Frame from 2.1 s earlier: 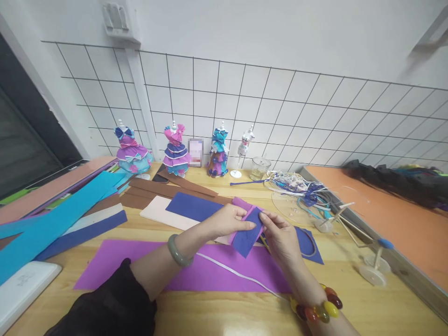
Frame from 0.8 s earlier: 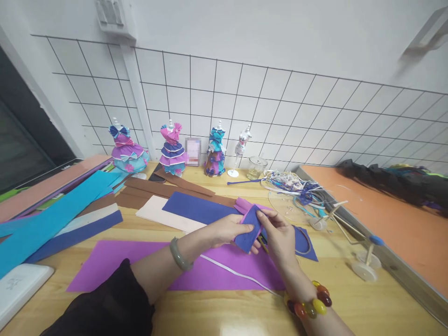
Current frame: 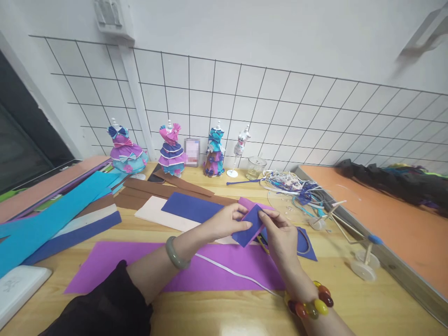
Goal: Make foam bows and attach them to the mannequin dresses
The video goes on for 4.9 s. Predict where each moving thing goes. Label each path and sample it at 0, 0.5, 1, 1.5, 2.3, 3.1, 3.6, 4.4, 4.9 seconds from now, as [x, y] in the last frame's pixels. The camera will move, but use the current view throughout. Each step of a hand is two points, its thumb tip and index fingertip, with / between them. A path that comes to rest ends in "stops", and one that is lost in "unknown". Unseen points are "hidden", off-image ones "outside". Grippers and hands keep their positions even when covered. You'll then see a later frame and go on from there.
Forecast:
layered navy and purple foam piece: [249, 224] [251, 224] [245, 230] [240, 229] [242, 230] stops
left hand: [255, 226]/[253, 218] [256, 231]/[248, 214] [252, 214]/[251, 218] [249, 210]/[246, 219] [253, 228]/[252, 220] [255, 227]/[259, 226] stops
right hand: [261, 214]/[262, 212] [263, 213]/[264, 210] [257, 216]/[257, 214] [254, 218]/[253, 216] [254, 217]/[254, 214] [255, 217]/[254, 216] [255, 218]/[254, 214] stops

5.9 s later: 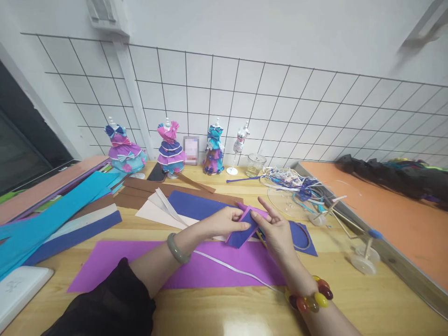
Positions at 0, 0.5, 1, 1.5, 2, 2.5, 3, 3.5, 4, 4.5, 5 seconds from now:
layered navy and purple foam piece: [243, 228] [242, 228] [241, 230] [238, 219] [233, 206] [229, 204] [235, 212] [236, 213] stops
black and yellow thread snips: [260, 236] [260, 236] [260, 236] [260, 236] [254, 223] [255, 208] [252, 211] stops
left hand: [254, 228]/[257, 225] [253, 226]/[253, 225] [254, 224]/[252, 226] [243, 208]/[246, 207] [237, 200]/[241, 190] [233, 197]/[235, 188] [242, 210]/[245, 200] [243, 213]/[247, 203] stops
right hand: [254, 213]/[259, 198] [251, 215]/[256, 198] [249, 215]/[254, 199] [265, 214]/[265, 215] [255, 230]/[253, 229] [258, 213]/[259, 223] [259, 212]/[252, 226] [256, 213]/[253, 230] [255, 212]/[250, 227] stops

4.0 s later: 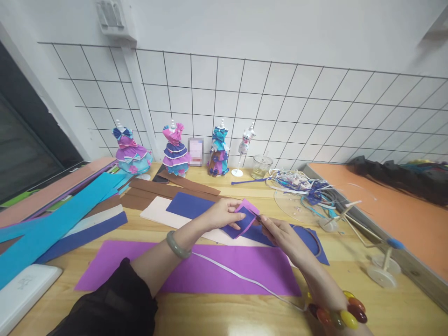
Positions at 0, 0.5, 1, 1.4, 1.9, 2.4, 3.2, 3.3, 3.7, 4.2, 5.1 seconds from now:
layered navy and purple foam piece: [242, 218] [242, 219] [242, 221] [243, 221] [244, 221] [245, 223] [247, 224] [247, 224] [246, 225] [246, 226] [247, 231]
left hand: [249, 217]/[253, 207] [249, 217]/[253, 207] [251, 218]/[253, 208] [251, 220]/[255, 209] [252, 221]/[256, 211] [252, 222]/[257, 210] [254, 224]/[255, 210] [254, 224]/[255, 209] [253, 225]/[258, 212] [254, 225]/[258, 210] [256, 230]/[260, 213]
right hand: [261, 216]/[257, 231] [260, 216]/[255, 230] [261, 217]/[256, 231] [261, 217]/[267, 236] [262, 217]/[265, 236] [261, 217]/[271, 236] [261, 218]/[272, 236] [261, 217]/[272, 236] [259, 217]/[269, 235] [262, 217]/[273, 236] [259, 219]/[264, 239]

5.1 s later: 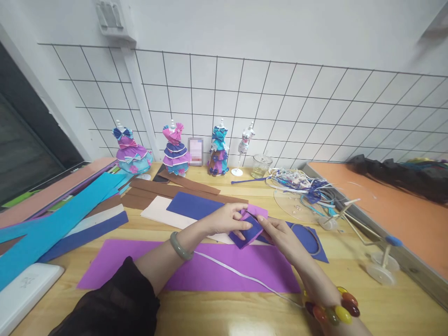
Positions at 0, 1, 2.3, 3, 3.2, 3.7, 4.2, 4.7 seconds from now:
layered navy and purple foam piece: [246, 230] [244, 225] [252, 228] [256, 226] [252, 228] [243, 210] [240, 207] [243, 208]
black and yellow thread snips: [255, 217] hidden hidden hidden hidden [287, 228] [287, 228] hidden
small purple foam offcut: [259, 212] [261, 226] stops
left hand: [255, 228]/[260, 212] [253, 215]/[250, 216] [263, 236]/[258, 242] [258, 236]/[262, 233] [258, 234]/[258, 231] [250, 214]/[251, 212] [246, 211]/[248, 210] [248, 215]/[251, 216]
right hand: [259, 217]/[264, 237] [266, 212]/[263, 207] [255, 220]/[250, 225] [257, 218]/[254, 221] [256, 219]/[252, 223] [249, 225]/[249, 209] [249, 230]/[248, 207] [251, 230]/[246, 227]

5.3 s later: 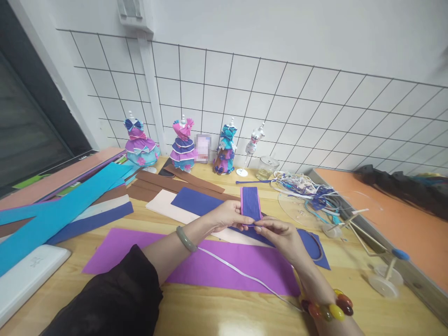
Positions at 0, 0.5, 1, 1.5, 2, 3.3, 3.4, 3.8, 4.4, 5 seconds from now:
layered navy and purple foam piece: [251, 207] [251, 207] [250, 208] [255, 206] [263, 204] [262, 204] [260, 203] [258, 205] [259, 202] [260, 201]
left hand: [256, 223]/[258, 217] [258, 226]/[257, 219] [255, 228]/[258, 221] [258, 225]/[255, 213] [267, 229]/[260, 215] [262, 219]/[259, 208] [262, 219]/[261, 210] [261, 219]/[262, 213] [259, 217]/[263, 215] [258, 216]/[262, 214]
right hand: [257, 229]/[254, 226] [259, 228]/[256, 228] [259, 227]/[257, 227] [262, 224]/[261, 223] [268, 217]/[268, 217] [266, 220]/[268, 217] [266, 219]/[267, 216] [262, 222]/[261, 213] stops

